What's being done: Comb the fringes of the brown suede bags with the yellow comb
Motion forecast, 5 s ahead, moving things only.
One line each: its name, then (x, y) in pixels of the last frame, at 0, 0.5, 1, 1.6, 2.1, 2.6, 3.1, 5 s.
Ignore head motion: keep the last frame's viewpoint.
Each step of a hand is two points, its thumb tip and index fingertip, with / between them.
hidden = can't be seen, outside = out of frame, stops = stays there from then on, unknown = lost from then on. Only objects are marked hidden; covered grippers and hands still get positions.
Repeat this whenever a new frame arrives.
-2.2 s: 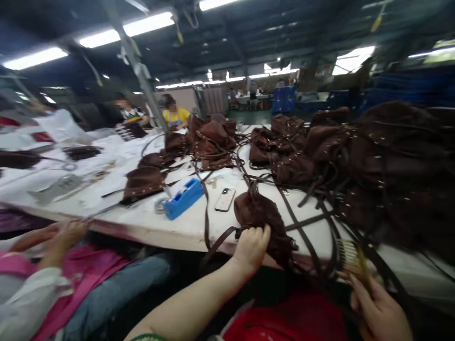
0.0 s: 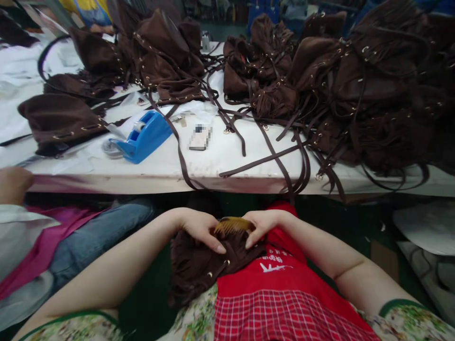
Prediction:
yellow wide-tooth comb: (235, 225) (239, 216) (243, 211) (249, 206) (248, 218) (257, 212) (267, 197) (246, 210)
brown suede fringed bag: (206, 260) (202, 254) (230, 234) (220, 239) (219, 243) (227, 244) (224, 238) (220, 241)
left hand: (223, 252)/(223, 249) (251, 234)/(256, 223) (251, 218)/(251, 218) (245, 201)/(244, 203) (243, 204)/(243, 200) (254, 231)/(259, 232) (254, 218)/(252, 229) (254, 227)/(255, 228)
right hand: (248, 246)/(237, 241) (251, 229)/(244, 226) unknown

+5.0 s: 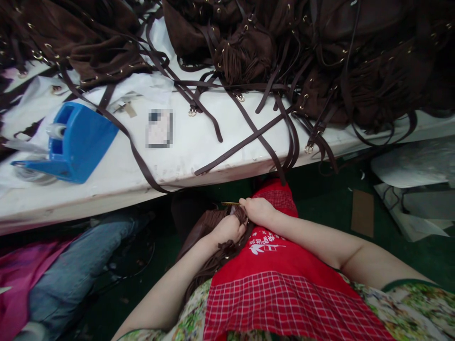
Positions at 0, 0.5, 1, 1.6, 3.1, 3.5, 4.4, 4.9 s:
yellow wide-tooth comb: (235, 203) (242, 197) (256, 189) (227, 205) (213, 209) (218, 204) (232, 187) (237, 198)
brown suede fringed bag: (213, 246) (215, 244) (212, 247) (210, 247) (206, 257) (195, 267) (209, 258) (218, 249)
left hand: (247, 221)/(249, 221) (242, 224)/(244, 226) (247, 230)/(242, 233) (189, 202)/(193, 205) (199, 202)/(203, 199) (210, 208)/(213, 199) (237, 232)/(247, 225) (239, 224)/(243, 227)
right hand: (244, 208)/(243, 207) (249, 201)/(251, 205) (258, 193)/(260, 195) (231, 221)/(228, 215) (210, 226)/(209, 216) unknown

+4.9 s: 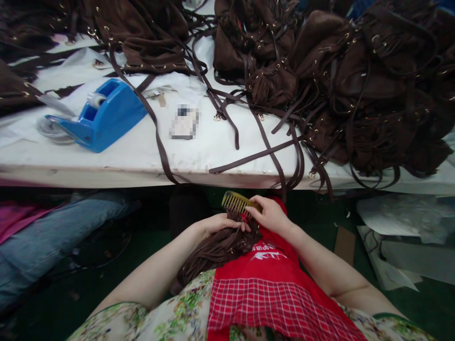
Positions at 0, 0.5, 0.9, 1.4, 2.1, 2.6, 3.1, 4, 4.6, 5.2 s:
yellow wide-tooth comb: (242, 203) (232, 212) (228, 206) (248, 196) (230, 209) (252, 191) (236, 212) (242, 218) (254, 196) (234, 211)
left hand: (241, 227)/(244, 231) (243, 226)/(243, 230) (245, 227)/(240, 233) (241, 223)/(237, 231) (242, 223)/(234, 230) (240, 223)/(242, 227) (241, 222)/(235, 230) (239, 223)/(236, 228) (236, 225)/(232, 232) (235, 222)/(229, 228)
right hand: (249, 208)/(249, 208) (241, 217)/(243, 218) (238, 212)/(239, 211) (253, 203)/(254, 208) (237, 211)/(239, 211) (257, 195)/(258, 202) (240, 215)/(243, 218) (248, 223)/(249, 228) (258, 201)/(261, 207) (242, 215)/(246, 218)

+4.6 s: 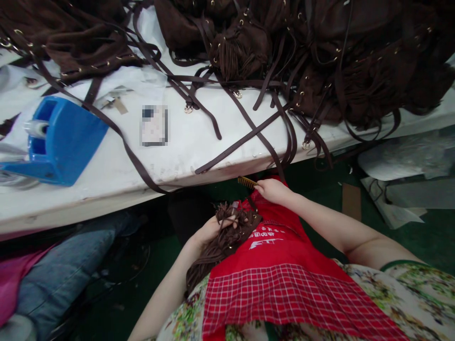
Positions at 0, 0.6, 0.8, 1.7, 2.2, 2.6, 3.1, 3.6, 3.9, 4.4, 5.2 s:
yellow wide-tooth comb: (251, 183) (233, 204) (234, 196) (250, 184) (203, 205) (207, 201) (193, 225) (197, 207) (192, 218) (187, 210) (192, 231)
brown suede fringed bag: (222, 242) (220, 246) (219, 245) (191, 260) (187, 258) (187, 254) (176, 262) (188, 286) (204, 267) (197, 253) (171, 275)
left hand: (237, 219)/(235, 227) (235, 217)/(232, 223) (235, 214)/(233, 221) (175, 210)/(172, 220) (153, 225)/(155, 233) (139, 228)/(143, 239) (130, 228)/(140, 238) (99, 279)/(101, 266) (171, 236)/(168, 221) (172, 225)/(176, 221) (163, 238)/(179, 238)
right hand: (256, 187)/(260, 191) (243, 206)/(248, 207) (244, 197)/(246, 197) (247, 207)/(242, 195) (206, 224)/(202, 208) (201, 221)/(208, 212) (191, 250)/(198, 241) (213, 247)/(206, 235) (212, 242)/(209, 235) (199, 225)/(179, 209) (209, 269)/(205, 246)

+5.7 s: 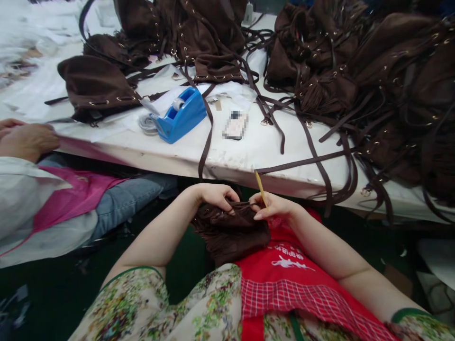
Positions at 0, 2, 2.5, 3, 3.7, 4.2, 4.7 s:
yellow wide-tooth comb: (262, 191) (261, 205) (268, 203) (274, 193) (282, 185) (285, 200) (290, 193)
brown suede fringed bag: (231, 233) (247, 232) (250, 234) (254, 232) (255, 236) (257, 230) (260, 232)
left hand: (233, 217)/(237, 215) (258, 208)/(259, 213) (262, 229)/(262, 225) (277, 222)/(269, 222) (280, 229)/(279, 234) (275, 216)/(277, 223) (277, 216)/(268, 228)
right hand: (256, 221)/(262, 212) (269, 228)/(258, 215) (276, 229)/(276, 226) (276, 216)/(274, 212) (279, 197)/(281, 196) (281, 216)/(275, 213) (292, 204)/(292, 202)

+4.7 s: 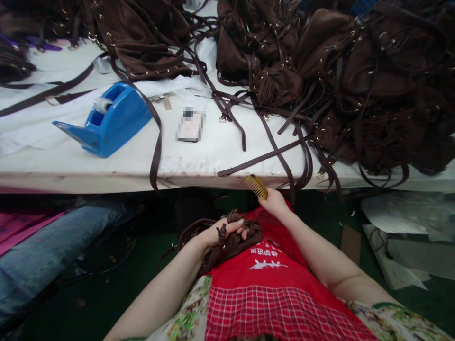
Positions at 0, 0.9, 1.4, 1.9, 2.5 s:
yellow wide-tooth comb: (259, 189) (257, 202) (231, 218) (235, 207) (259, 203)
right hand: (261, 199)/(261, 197) (254, 222)/(251, 210) (244, 219)/(243, 220) (242, 211)/(244, 213) (263, 206)/(265, 211)

